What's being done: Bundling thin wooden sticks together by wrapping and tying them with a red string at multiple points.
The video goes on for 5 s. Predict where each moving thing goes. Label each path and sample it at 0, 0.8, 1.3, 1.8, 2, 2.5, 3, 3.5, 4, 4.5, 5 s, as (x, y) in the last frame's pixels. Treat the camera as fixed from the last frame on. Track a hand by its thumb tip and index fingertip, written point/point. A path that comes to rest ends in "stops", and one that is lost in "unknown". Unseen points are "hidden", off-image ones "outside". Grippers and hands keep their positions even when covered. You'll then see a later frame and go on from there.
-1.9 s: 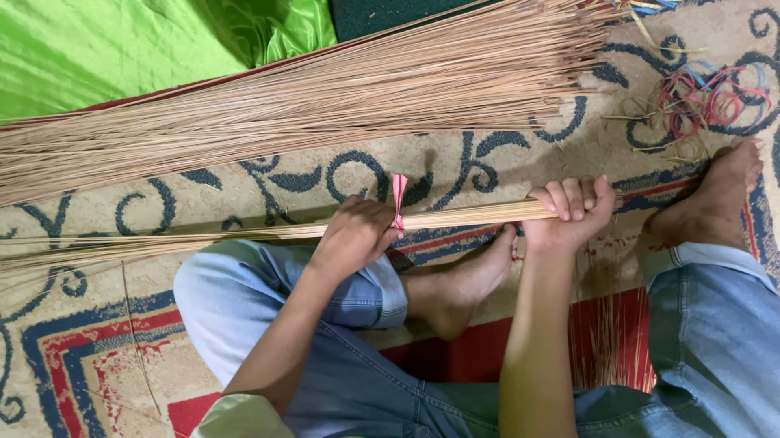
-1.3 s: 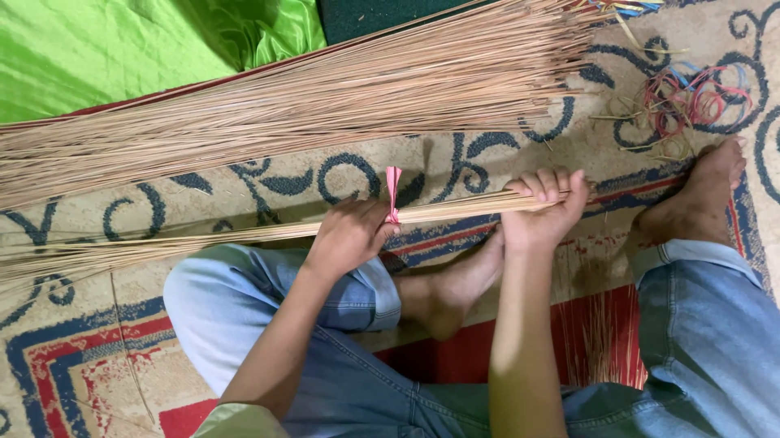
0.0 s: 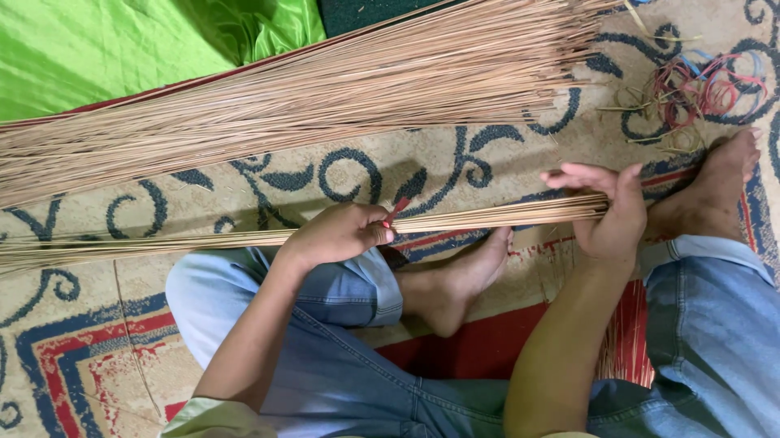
thin stick bundle tied with red string: (283, 237) (297, 235) (296, 229) (299, 236) (302, 236) (301, 232) (309, 240) (303, 244) (311, 244) (321, 241) (316, 240)
left hand: (395, 236)/(381, 244) (404, 227)/(396, 231) (403, 232)/(393, 217) (403, 237)/(395, 222) (411, 233)/(399, 223) (417, 229)/(399, 225) (416, 247)/(405, 229) (416, 249)/(394, 238) (422, 245)/(402, 236) (431, 241)/(410, 232) (420, 248)/(405, 232)
right hand: (621, 183)/(565, 164) (606, 151)/(545, 173) (618, 152)/(572, 145) (622, 164)/(553, 178) (614, 167)/(554, 198) (606, 161)/(561, 204) (613, 162)/(556, 170) (614, 174)/(556, 209) (595, 170)/(556, 218) (586, 167)/(558, 214) (591, 169)/(559, 212)

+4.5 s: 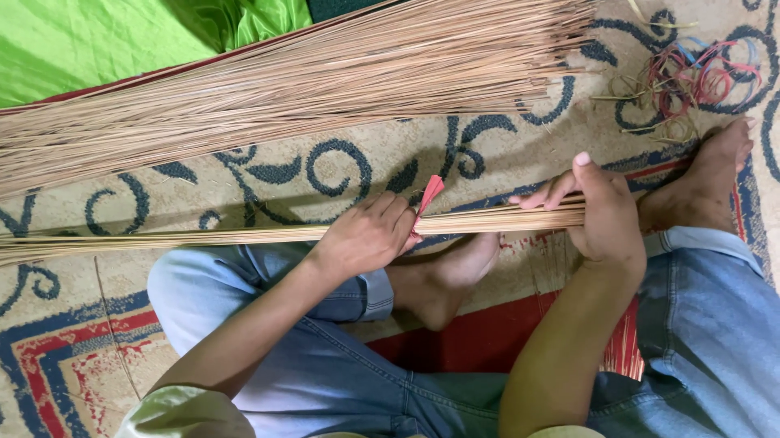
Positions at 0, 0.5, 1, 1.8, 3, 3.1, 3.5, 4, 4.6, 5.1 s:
thin stick bundle tied with red string: (307, 234) (302, 233) (307, 231) (317, 227) (304, 222) (306, 222) (312, 226) (316, 223) (308, 217) (306, 217)
left hand: (421, 233)/(400, 224) (410, 240)/(394, 223) (419, 232)/(400, 225) (428, 227)/(408, 219) (423, 224)/(411, 203) (425, 225)/(417, 202) (422, 230)/(405, 217) (423, 226)/(404, 217) (405, 213)/(395, 203) (403, 211)/(381, 214)
right hand: (579, 155)/(551, 204) (584, 157)/(551, 202) (592, 157)/(553, 204) (581, 153)/(554, 200) (640, 166)/(607, 152) (646, 165)/(600, 145) (590, 150)/(527, 143) (557, 156)/(506, 179) (574, 169)/(548, 159) (549, 188)/(554, 188)

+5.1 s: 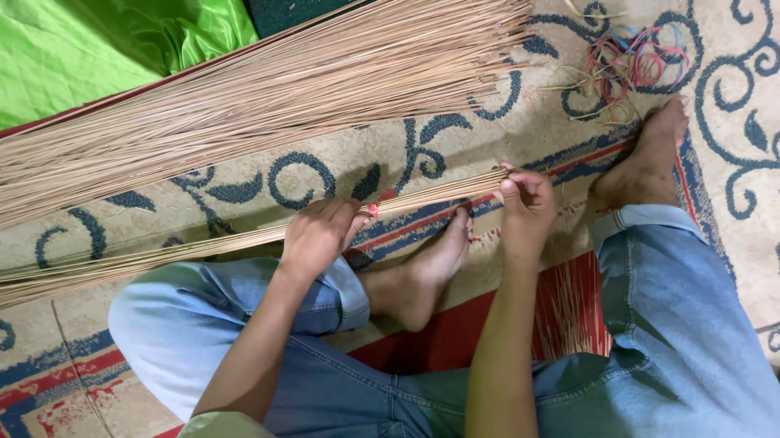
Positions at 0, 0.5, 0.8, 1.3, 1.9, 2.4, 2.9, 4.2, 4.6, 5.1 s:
left hand: (370, 217)/(349, 222) (362, 214)/(350, 211) (366, 215)/(354, 212) (368, 214)/(357, 210) (367, 212)/(354, 213) (366, 219)/(355, 214) (371, 220)/(360, 219) (372, 211)/(360, 206) (369, 209)/(357, 204) (360, 210)/(349, 203)
right hand: (507, 179)/(512, 179) (482, 181)/(492, 182) (491, 181)/(494, 186) (499, 179)/(500, 183) (482, 184)/(495, 182) (483, 188)/(493, 193) (494, 188)/(501, 195) (466, 183)/(497, 174) (462, 182)/(497, 167) (471, 180)/(487, 176)

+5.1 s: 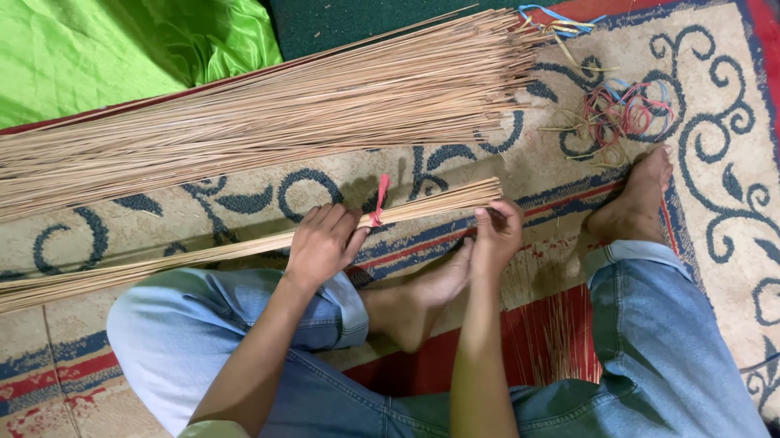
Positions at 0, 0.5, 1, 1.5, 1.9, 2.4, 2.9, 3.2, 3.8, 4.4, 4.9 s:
thin stick bundle tied with red string: (278, 241) (283, 246) (285, 244) (282, 248) (283, 255) (271, 252) (268, 256) (266, 257) (269, 262) (265, 268) (258, 263)
left hand: (367, 228)/(357, 220) (376, 234)/(367, 225) (376, 232)/(365, 224) (378, 244)/(369, 230) (386, 259)/(371, 247) (377, 256)/(362, 247) (379, 258)/(368, 246) (377, 258)/(369, 242) (380, 268)/(370, 252) (377, 276)/(369, 257) (369, 266)/(361, 250)
right hand: (473, 207)/(489, 205) (491, 215)/(496, 219) (503, 208)/(511, 212) (553, 215)/(530, 180) (570, 200)/(520, 171) (530, 195)/(480, 171) (540, 202)/(489, 184) (542, 209)/(487, 187) (549, 211)/(471, 182) (559, 187)/(521, 188) (554, 185)/(518, 188)

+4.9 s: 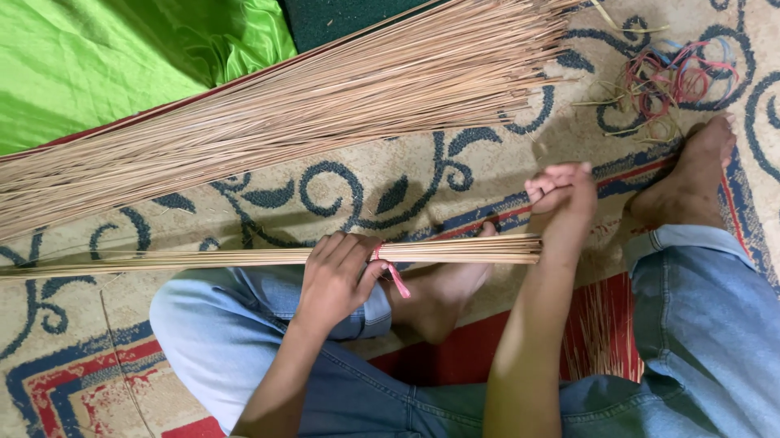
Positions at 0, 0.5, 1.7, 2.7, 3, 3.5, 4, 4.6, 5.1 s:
left hand: (388, 260)/(380, 243) (393, 236)/(387, 211) (451, 234)/(451, 230) (418, 239)/(418, 232) (430, 227)/(437, 233) (413, 220)/(405, 229) (390, 261)/(384, 241) (429, 238)/(436, 238) (400, 219)/(414, 236)
right hand: (589, 169)/(549, 173) (595, 193)/(560, 217) (593, 188)/(568, 219) (590, 183)/(572, 213) (584, 179)/(569, 208) (584, 179)/(569, 208) (589, 203)/(573, 229) (601, 212)/(577, 236) (607, 216)/(583, 239)

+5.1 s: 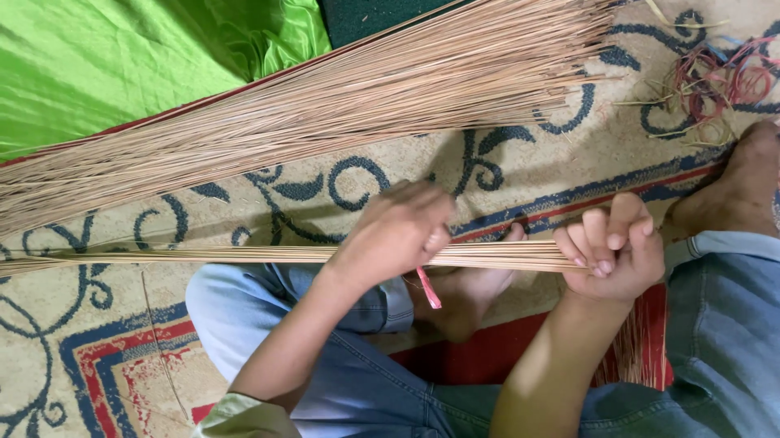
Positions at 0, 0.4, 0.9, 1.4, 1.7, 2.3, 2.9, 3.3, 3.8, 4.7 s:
thin stick bundle tied with red string: (310, 254) (313, 253) (314, 250) (305, 244) (301, 245) (311, 246) (314, 242) (294, 242) (283, 248) (292, 251)
left hand: (424, 218)/(437, 235) (462, 252)/(459, 227) (421, 197)/(415, 231) (420, 250)/(411, 232) (413, 250)/(400, 237) (423, 244)/(404, 236) (419, 242)/(402, 233) (389, 247)/(374, 224) (373, 249)/(353, 236) (407, 250)/(390, 243)
right hand: (643, 223)/(615, 246) (644, 220)/(615, 244) (635, 205)/(613, 230) (603, 176)/(581, 195) (600, 207)/(551, 178) (582, 166)/(529, 172) (544, 171)/(505, 182) (521, 184)/(500, 180) (587, 175)/(559, 158) (524, 184)/(489, 192)

